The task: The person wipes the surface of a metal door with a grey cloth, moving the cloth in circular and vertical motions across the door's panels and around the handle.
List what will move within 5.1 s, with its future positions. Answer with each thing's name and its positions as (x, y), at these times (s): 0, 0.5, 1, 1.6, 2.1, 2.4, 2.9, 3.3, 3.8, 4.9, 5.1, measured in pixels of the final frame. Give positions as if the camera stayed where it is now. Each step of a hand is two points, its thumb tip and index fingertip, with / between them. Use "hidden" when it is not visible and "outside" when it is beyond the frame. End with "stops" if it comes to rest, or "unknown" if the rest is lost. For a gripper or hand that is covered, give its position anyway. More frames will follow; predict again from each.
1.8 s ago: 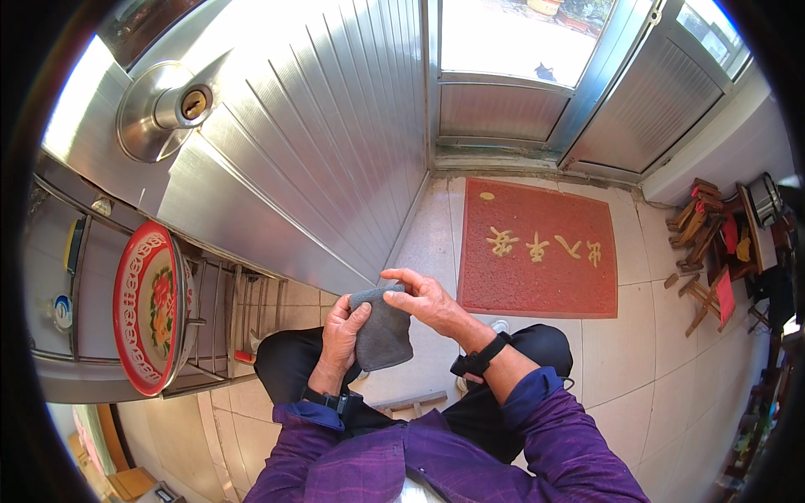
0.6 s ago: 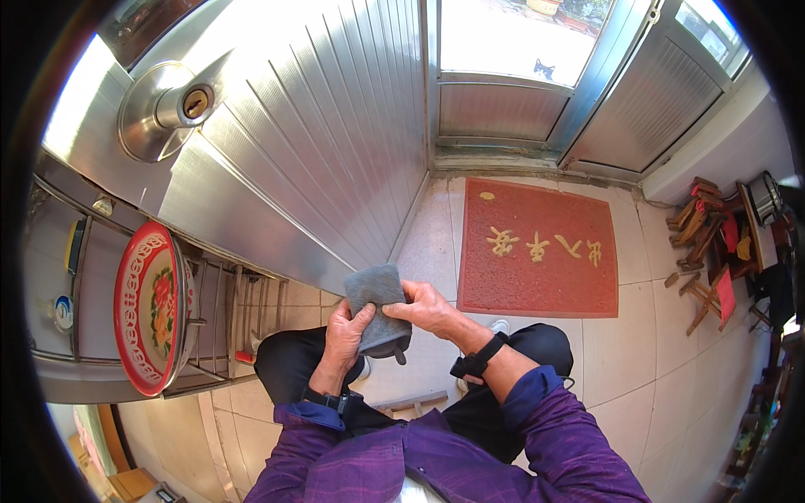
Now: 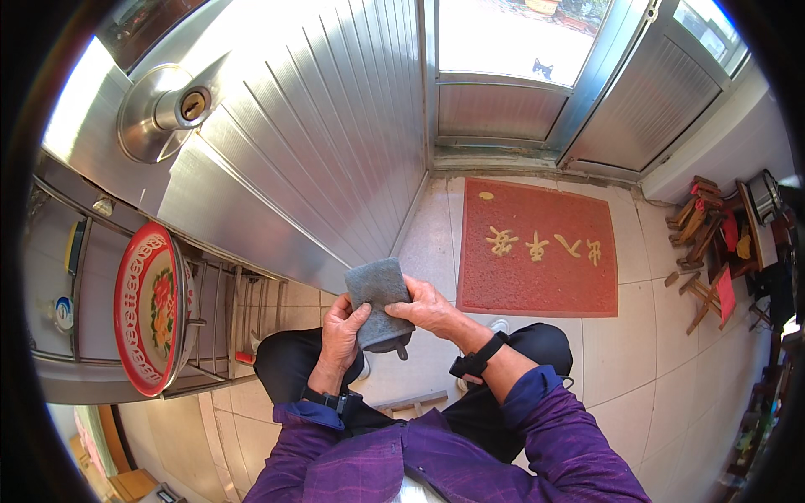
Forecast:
left hand: (367, 305)/(365, 292) (375, 311)/(377, 299) (373, 308)/(374, 297) (375, 311)/(377, 297) (376, 311)/(375, 296) (380, 314)/(377, 296) (380, 315)/(378, 297) (373, 310)/(371, 291) (366, 306)/(365, 290) stops

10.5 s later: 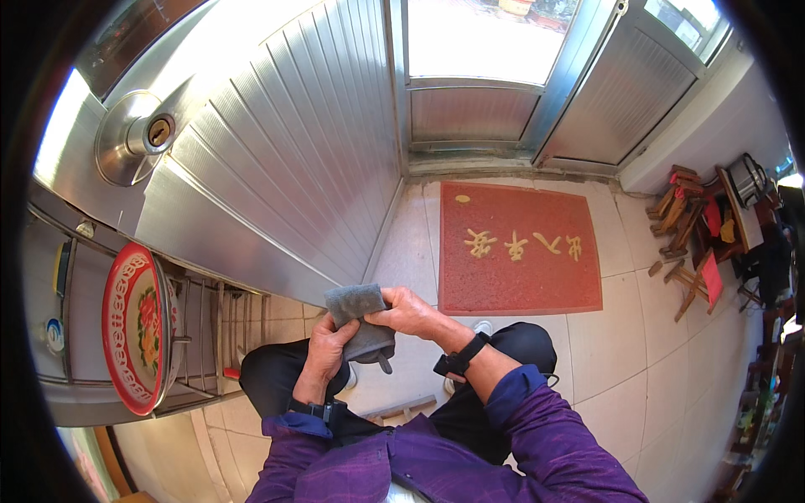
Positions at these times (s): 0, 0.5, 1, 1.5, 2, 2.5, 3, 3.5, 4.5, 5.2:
right hand: (366, 316)/(358, 307) (368, 322)/(359, 310) (369, 318)/(360, 307) (367, 317)/(358, 309) (367, 317)/(360, 308) (368, 319)/(362, 308) (368, 321)/(363, 304) (471, 335)/(473, 328) (496, 350)/(497, 350) (500, 349)/(504, 349)

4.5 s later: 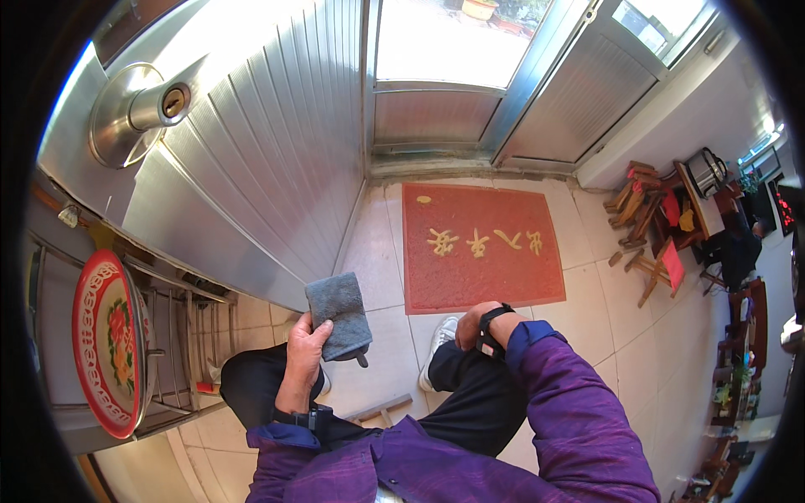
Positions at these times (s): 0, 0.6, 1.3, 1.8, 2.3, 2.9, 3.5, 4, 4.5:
grey cloth: (338, 316) (338, 317) (339, 317) (348, 319) (347, 322) (346, 325) (354, 316) (355, 313) (351, 297)
left hand: (330, 322)/(332, 311) (329, 322)/(331, 311) (329, 323)/(332, 307) (338, 325)/(340, 310) (334, 317)/(337, 308) (333, 316)/(334, 307) (279, 316)/(278, 312) (250, 304)/(237, 286) (270, 286)/(258, 274)
right hand: (468, 344)/(469, 344) (473, 342)/(476, 342) (367, 318)/(362, 300) (362, 323)/(354, 314) (354, 331)/(351, 314) (355, 326)/(350, 315) (362, 318)/(359, 307) (362, 314)/(363, 306) (357, 299)/(353, 288)

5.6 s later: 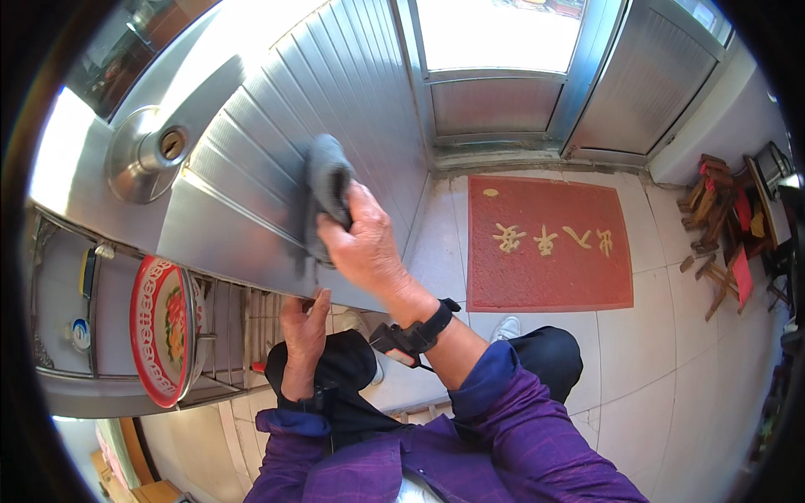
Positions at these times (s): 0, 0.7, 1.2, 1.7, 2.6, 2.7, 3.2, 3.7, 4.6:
grey cloth: (326, 195) (392, 255) (384, 151) (417, 198) (420, 152) (416, 132) (387, 4) (290, 36) (231, 222)
left hand: (327, 293)/(317, 283) (317, 310)/(309, 303) (308, 327)/(300, 319) (315, 338)/(309, 335) (328, 319)/(317, 331) (328, 320)/(319, 325) (328, 328)/(318, 313) (329, 323)/(327, 312) (331, 322)/(324, 305)
right hand: (336, 223)/(337, 182) (392, 261)/(396, 253) (389, 181)/(394, 153) (417, 210)/(417, 202) (424, 156)/(420, 152) (421, 136)/(415, 131) (388, 8)/outside (315, 80)/(309, 30) (264, 248)/(241, 189)

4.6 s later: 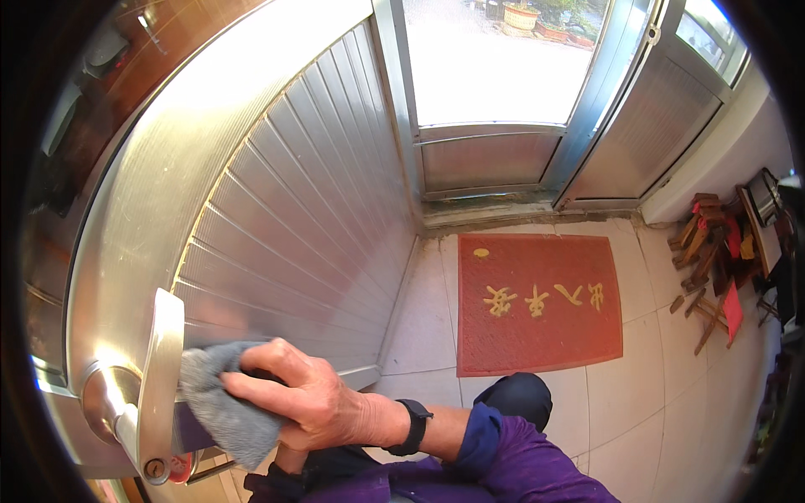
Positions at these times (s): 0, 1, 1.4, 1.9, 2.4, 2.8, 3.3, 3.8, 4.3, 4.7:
grey cloth: (226, 400) (324, 195) (390, 269) (389, 149) (413, 235) (420, 230) (404, 125) (421, 193) (424, 247) (405, 286)
left hand: (326, 410)/(318, 396) (325, 404)/(319, 395) (327, 409)/(317, 398) (324, 412)/(317, 404) (323, 416)/(314, 419) (322, 413)/(316, 421) (323, 418)/(318, 415) (323, 414)/(319, 418) (320, 428)/(313, 445) (321, 420)/(314, 425)
right hand: (264, 410)/(228, 376) (333, 226)/(338, 184) (389, 269)/(394, 260) (391, 169)/(394, 155) (412, 249)/(412, 242) (421, 235)/(424, 222) (410, 136)/(407, 116) (425, 205)/(424, 191) (428, 254)/(428, 243) (405, 299)/(408, 280)

